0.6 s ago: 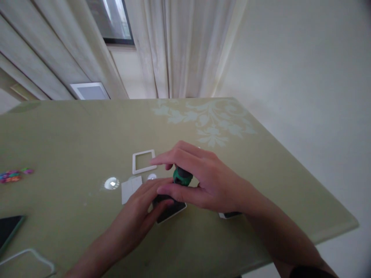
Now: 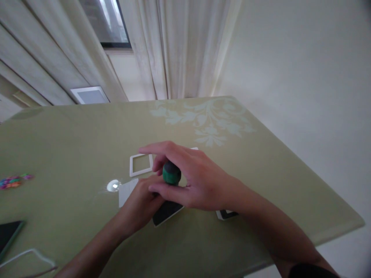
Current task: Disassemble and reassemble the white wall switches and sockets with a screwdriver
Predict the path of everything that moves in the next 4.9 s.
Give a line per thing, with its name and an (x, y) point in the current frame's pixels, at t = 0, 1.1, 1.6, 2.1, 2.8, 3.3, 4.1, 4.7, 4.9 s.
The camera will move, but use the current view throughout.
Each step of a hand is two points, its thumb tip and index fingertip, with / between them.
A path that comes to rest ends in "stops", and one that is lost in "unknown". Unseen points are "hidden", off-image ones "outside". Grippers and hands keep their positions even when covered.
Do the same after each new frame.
green and black screwdriver: (171, 175) (177, 166) (173, 166) (172, 176) (172, 169) (186, 158) (193, 156) (195, 157) (180, 162)
black switch module: (166, 210) (166, 204) (167, 203) (167, 211) (167, 204) (168, 204) (165, 200) (135, 182) (136, 184)
white switch back box: (170, 216) (179, 205) (180, 205) hidden hidden (180, 204) (179, 201) (158, 211) (158, 211)
left hand: (171, 185)/(170, 191) (166, 212)/(166, 184) (165, 212)/(166, 185) (166, 189)/(168, 198) (173, 207)/(170, 191) (167, 212)/(169, 189) (167, 210)/(165, 189) (127, 170)/(147, 162) (129, 175)/(140, 165)
right hand: (153, 186)/(137, 155) (157, 177)/(145, 140) (155, 177)/(144, 145) (155, 190)/(135, 155) (154, 182)/(141, 146) (165, 168)/(162, 125) (171, 165)/(172, 119) (178, 150)/(181, 113) (166, 163)/(152, 150)

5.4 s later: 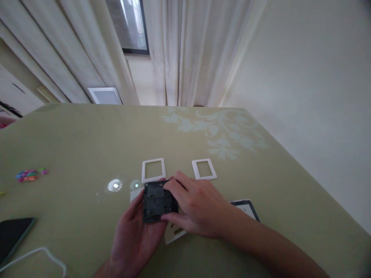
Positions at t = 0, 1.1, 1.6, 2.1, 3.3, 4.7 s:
black switch module: (159, 202) (156, 208) (154, 209) (152, 220) (158, 265) (130, 166)
white switch back box: (174, 232) (174, 232) (174, 232) (174, 232) (174, 232) (172, 194)
left hand: (150, 193)/(158, 186) (160, 205)/(164, 186) unknown
right hand: (163, 221)/(165, 191) (161, 224)/(161, 197) (161, 227)/(160, 198) (160, 239)/(159, 204) outside/(172, 248) (175, 212)/(171, 209)

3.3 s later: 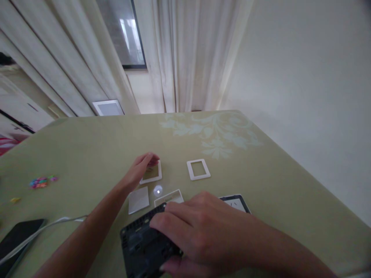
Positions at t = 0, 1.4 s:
black switch module: (148, 246) (129, 170)
left hand: (154, 152)/(157, 160) (128, 183)/(133, 170)
right hand: (159, 271)/(161, 232) (171, 210)/(167, 207)

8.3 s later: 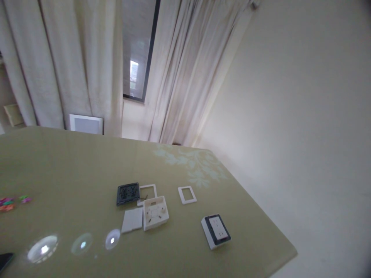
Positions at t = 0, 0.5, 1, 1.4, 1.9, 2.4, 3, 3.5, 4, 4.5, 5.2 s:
green and black screwdriver: hidden hidden hidden (223, 224) (197, 214) (182, 192) (204, 197) (204, 199) (202, 197) (201, 195) (201, 203)
white switch back box: (155, 212) (155, 212) (156, 208) (150, 212) (146, 212) stops
white wall socket with dark rim: (216, 230) (216, 230) (216, 230) (215, 228) (187, 232) (182, 229) stops

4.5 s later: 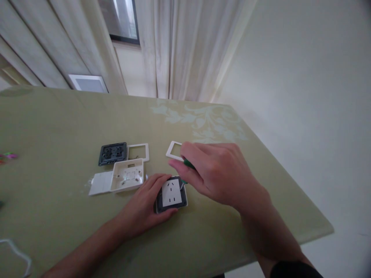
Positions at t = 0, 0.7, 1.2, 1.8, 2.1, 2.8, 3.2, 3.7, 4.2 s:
green and black screwdriver: (188, 165) (186, 178) (195, 175) (198, 167) (197, 167) (193, 175) (192, 174) (197, 170) (196, 175)
right hand: (170, 161)/(185, 163) (178, 176)/(184, 176) (185, 180)/(186, 176) (190, 157)/(200, 161) (187, 166)/(196, 164) (188, 180)/(184, 171) (184, 180)/(179, 169) (186, 169)/(191, 164) (193, 176)/(183, 161)

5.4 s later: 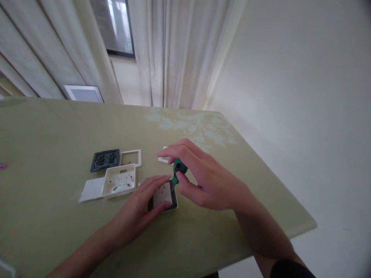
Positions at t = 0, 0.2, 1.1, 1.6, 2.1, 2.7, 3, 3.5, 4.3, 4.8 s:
green and black screwdriver: (179, 169) (177, 169) (172, 165) (174, 167) (175, 165) (179, 161) (169, 166) (167, 169) (165, 190) (172, 180)
white wall socket with dark rim: (163, 195) (166, 200) (164, 201) (164, 201) (164, 202) (162, 198) (170, 201) (171, 201) (170, 206) (172, 204)
left hand: (167, 199)/(171, 179) (171, 188)/(174, 191) (172, 184)/(170, 189) (172, 183)/(165, 189) (176, 184)/(174, 186) (161, 207)/(164, 183) (162, 214)/(165, 187) (165, 215)/(166, 184) (165, 216)/(169, 191) (166, 218)/(168, 187)
right hand: (180, 174)/(157, 160) (178, 176)/(155, 162) (166, 175)/(157, 151) (164, 177)/(158, 153) (167, 174)/(160, 152) (171, 168)/(167, 141) (160, 176)/(155, 150) (161, 177)/(153, 153) (157, 199)/(156, 191) (161, 182)/(168, 177)

